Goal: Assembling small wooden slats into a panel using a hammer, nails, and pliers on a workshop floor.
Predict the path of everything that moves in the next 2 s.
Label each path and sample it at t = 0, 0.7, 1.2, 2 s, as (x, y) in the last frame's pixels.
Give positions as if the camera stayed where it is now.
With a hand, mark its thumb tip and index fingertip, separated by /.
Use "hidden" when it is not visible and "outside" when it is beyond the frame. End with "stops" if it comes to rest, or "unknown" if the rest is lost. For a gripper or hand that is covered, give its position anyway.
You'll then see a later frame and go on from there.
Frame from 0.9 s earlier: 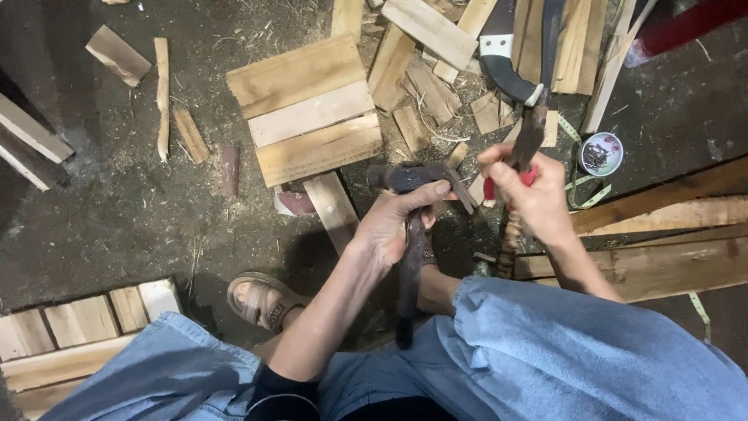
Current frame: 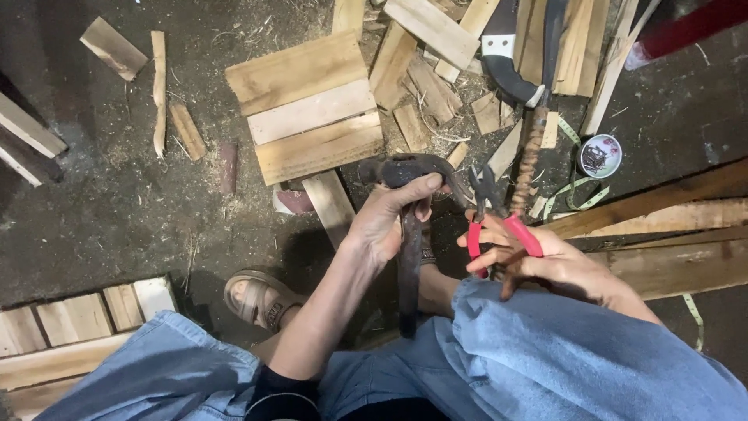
right hand: (520, 273)/(481, 218) (504, 257)/(487, 222) (499, 241)/(493, 223) (489, 241)/(488, 226)

